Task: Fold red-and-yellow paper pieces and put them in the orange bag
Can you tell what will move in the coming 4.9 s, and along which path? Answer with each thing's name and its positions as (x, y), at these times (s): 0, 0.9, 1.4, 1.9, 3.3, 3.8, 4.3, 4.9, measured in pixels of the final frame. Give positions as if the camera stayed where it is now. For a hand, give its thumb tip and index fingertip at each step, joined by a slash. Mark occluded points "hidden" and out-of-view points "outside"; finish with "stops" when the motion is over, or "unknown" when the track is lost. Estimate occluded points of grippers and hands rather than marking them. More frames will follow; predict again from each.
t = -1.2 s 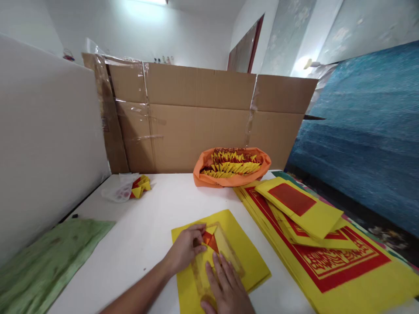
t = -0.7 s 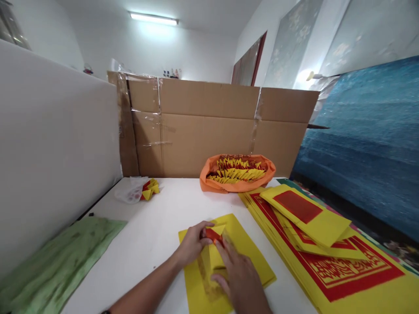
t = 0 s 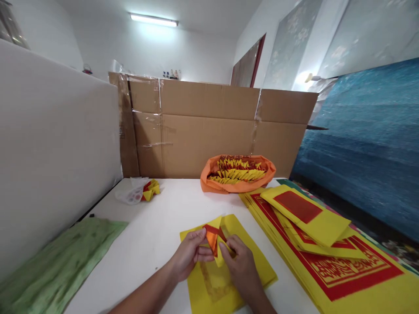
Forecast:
folded red-and-yellow paper piece: (213, 238) (211, 241) (213, 235) (206, 231) (225, 168) (225, 173) hidden hidden
stack of yellow paper sheets: (226, 264) (226, 264) (226, 264) (226, 264) (226, 264) (226, 264) (226, 264) (211, 252)
left hand: (208, 228)/(216, 238) (204, 228)/(206, 217) (205, 226)/(211, 231) (214, 238)/(212, 228) unknown
right hand: (222, 243)/(228, 258) (215, 258)/(213, 245) (222, 244)/(227, 256) (216, 240)/(217, 230) (221, 172)/(224, 169) (226, 173)/(228, 171) (219, 167)/(221, 167) (244, 264)/(238, 236)

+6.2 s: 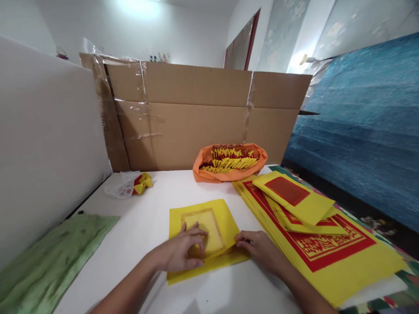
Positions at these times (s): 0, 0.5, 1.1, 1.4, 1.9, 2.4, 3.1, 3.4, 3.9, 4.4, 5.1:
yellow paper sheet with red square: (203, 230) (200, 255) (200, 239) (202, 240) (202, 239) (201, 239) (200, 242) (200, 240) (210, 236) (213, 230) (213, 231)
left hand: (202, 266)/(203, 257) (196, 258)/(195, 260) (208, 257)/(218, 236) (207, 256)/(215, 234) (207, 254)/(214, 232) (207, 254)/(215, 233) (187, 277)/(196, 245) (175, 262)/(191, 245) (179, 258)/(195, 246) (179, 240)/(182, 233) (180, 241)/(188, 244)
right hand: (238, 242)/(235, 246) (234, 253)/(237, 258) (218, 222)/(221, 226) (219, 219)/(222, 223) (218, 218)/(222, 222) (219, 217)/(218, 215) (223, 286)/(222, 242) (226, 252)/(225, 224) (213, 258)/(203, 247) (206, 239)/(202, 231) (206, 236)/(198, 236)

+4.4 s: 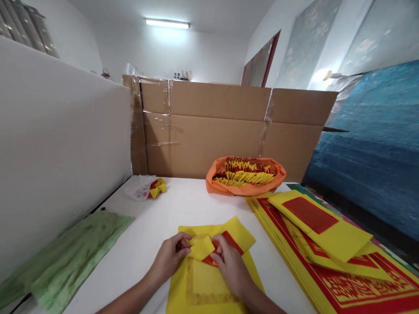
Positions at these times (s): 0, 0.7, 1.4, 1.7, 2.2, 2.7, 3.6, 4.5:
yellow paper sheet with red square: (223, 244) (223, 245) (223, 246) (225, 248) (227, 245) (229, 248) (231, 249) (233, 250)
left hand: (189, 249)/(192, 242) (190, 250)/(197, 254) (212, 287)/(217, 265) (216, 281)/(219, 252) (205, 252)/(216, 246) (201, 250)/(211, 250) (202, 242)/(206, 240) (206, 266)/(212, 255)
right hand: (216, 253)/(212, 243) (215, 249)/(207, 248) (226, 263)/(217, 260) (232, 281)/(225, 271) (228, 263)/(220, 255) (244, 246)/(233, 232) (226, 252)/(221, 243) (228, 261)/(220, 258)

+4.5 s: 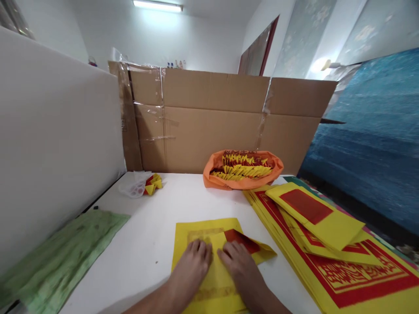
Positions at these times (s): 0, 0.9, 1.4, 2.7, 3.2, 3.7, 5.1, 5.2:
yellow paper sheet with red square: (232, 245) (233, 244) (216, 249) (221, 248) (220, 248) (218, 249) (219, 244) (218, 244)
left hand: (205, 262)/(211, 250) (214, 247)/(226, 227) (218, 260)/(222, 260) (212, 239)/(220, 242) (215, 244)/(220, 242) (227, 241)/(226, 237) (216, 252)/(216, 254) (219, 251)/(211, 254)
right hand: (227, 256)/(219, 253) (249, 241)/(249, 243) (234, 250)/(228, 252) (233, 263)/(224, 246) (222, 299)/(217, 254) (226, 309)/(217, 257) (228, 259)/(225, 256) (229, 257)/(224, 254)

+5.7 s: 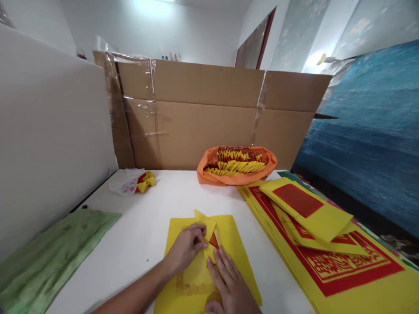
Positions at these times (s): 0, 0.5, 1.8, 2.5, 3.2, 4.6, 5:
yellow paper sheet with red square: (211, 237) (211, 238) (211, 249) (208, 246) (209, 242) (205, 242) (199, 238)
left hand: (207, 245)/(201, 248) (206, 245)/(201, 244) (203, 249)/(214, 245) (203, 263)/(215, 251) (206, 244)/(208, 230) (205, 233)/(203, 235) (195, 223)/(197, 231)
right hand: (203, 312)/(207, 262) (204, 301)/(205, 263) (221, 259)/(198, 254) (219, 257)/(217, 262) (211, 271)/(204, 264) (213, 255)/(210, 239) (201, 248)/(204, 257)

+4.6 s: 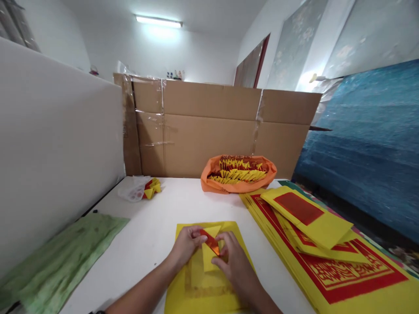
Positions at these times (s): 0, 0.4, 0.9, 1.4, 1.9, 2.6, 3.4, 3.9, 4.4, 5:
yellow paper sheet with red square: (211, 245) (205, 240) (208, 232) (207, 235) (206, 234) (204, 230) (225, 168) hidden hidden hidden
stack of yellow paper sheets: (208, 276) (208, 276) (208, 276) (208, 276) (208, 276) (208, 276) (208, 276) (208, 276) (210, 256) (210, 254)
thin yellow paper sheet: hidden hidden hidden hidden hidden hidden (201, 241) (201, 241) (209, 249) (209, 248)
left hand: (210, 236)/(208, 239) (201, 225)/(203, 234) (207, 230)/(210, 237) (200, 239)/(207, 217) (199, 222)/(204, 230) (203, 228)/(200, 217) (214, 265)/(222, 256) (219, 294)/(234, 282) (214, 299)/(228, 267) (214, 304)/(230, 268)
right hand: (218, 258)/(215, 242) (207, 250)/(210, 258) (212, 240)/(215, 249) (210, 244)/(210, 232) (216, 238)/(222, 250) (215, 235)/(208, 220) (218, 172)/(221, 168) (216, 168)/(221, 162) (242, 277)/(228, 249) (245, 301)/(236, 272)

